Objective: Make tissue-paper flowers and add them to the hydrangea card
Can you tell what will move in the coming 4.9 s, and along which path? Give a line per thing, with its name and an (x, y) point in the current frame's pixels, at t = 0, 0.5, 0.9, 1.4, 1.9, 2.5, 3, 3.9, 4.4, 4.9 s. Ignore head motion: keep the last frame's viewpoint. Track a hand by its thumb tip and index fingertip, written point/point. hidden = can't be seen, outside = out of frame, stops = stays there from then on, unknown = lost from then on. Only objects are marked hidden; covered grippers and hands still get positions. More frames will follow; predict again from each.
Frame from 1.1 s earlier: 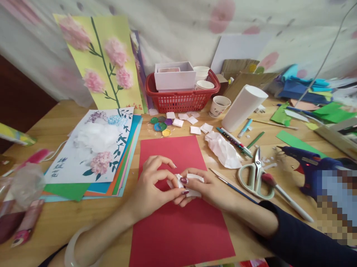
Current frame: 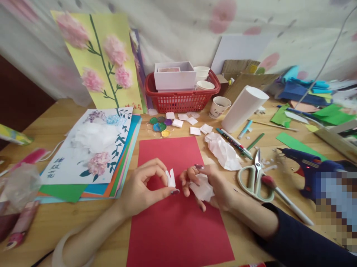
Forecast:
bunch of white tissue pieces: (202, 188) (194, 190) (194, 190) (195, 188) (200, 181) (199, 181) (200, 179) (203, 176) (202, 174) (196, 177)
small white tissue square: (169, 178) (177, 187) (175, 189) (176, 188) (168, 173) (174, 170) (175, 170) (166, 164) (165, 162) (53, 144)
small white tissue square: (172, 179) (179, 188) (177, 189) (178, 189) (179, 181) (179, 177) (181, 175) (179, 172) (182, 172) (176, 178)
left hand: (173, 187)/(165, 188) (180, 201)/(174, 203) (180, 201)/(172, 201) (182, 201)/(171, 199) (165, 170)/(158, 172) (170, 182)/(181, 176) (172, 181)/(183, 176) (160, 162)/(161, 160) (161, 161)/(159, 156) (122, 142)/(124, 132)
right hand: (195, 166)/(199, 184) (177, 193)/(182, 199) (178, 193)/(181, 198) (178, 192)/(183, 195) (186, 182)/(190, 185) (184, 178)/(182, 181) (182, 176)/(181, 181) (188, 176)/(190, 178) (189, 174)/(189, 175) (183, 182)/(182, 181)

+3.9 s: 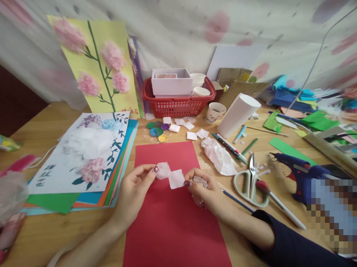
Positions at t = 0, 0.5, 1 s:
small white tissue square: (163, 171) (162, 168) (45, 154)
left hand: (157, 168)/(158, 166) (158, 168)/(155, 162) (118, 150)/(121, 139)
right hand: (185, 183)/(187, 184) (186, 181)/(186, 181) (180, 189)/(179, 187)

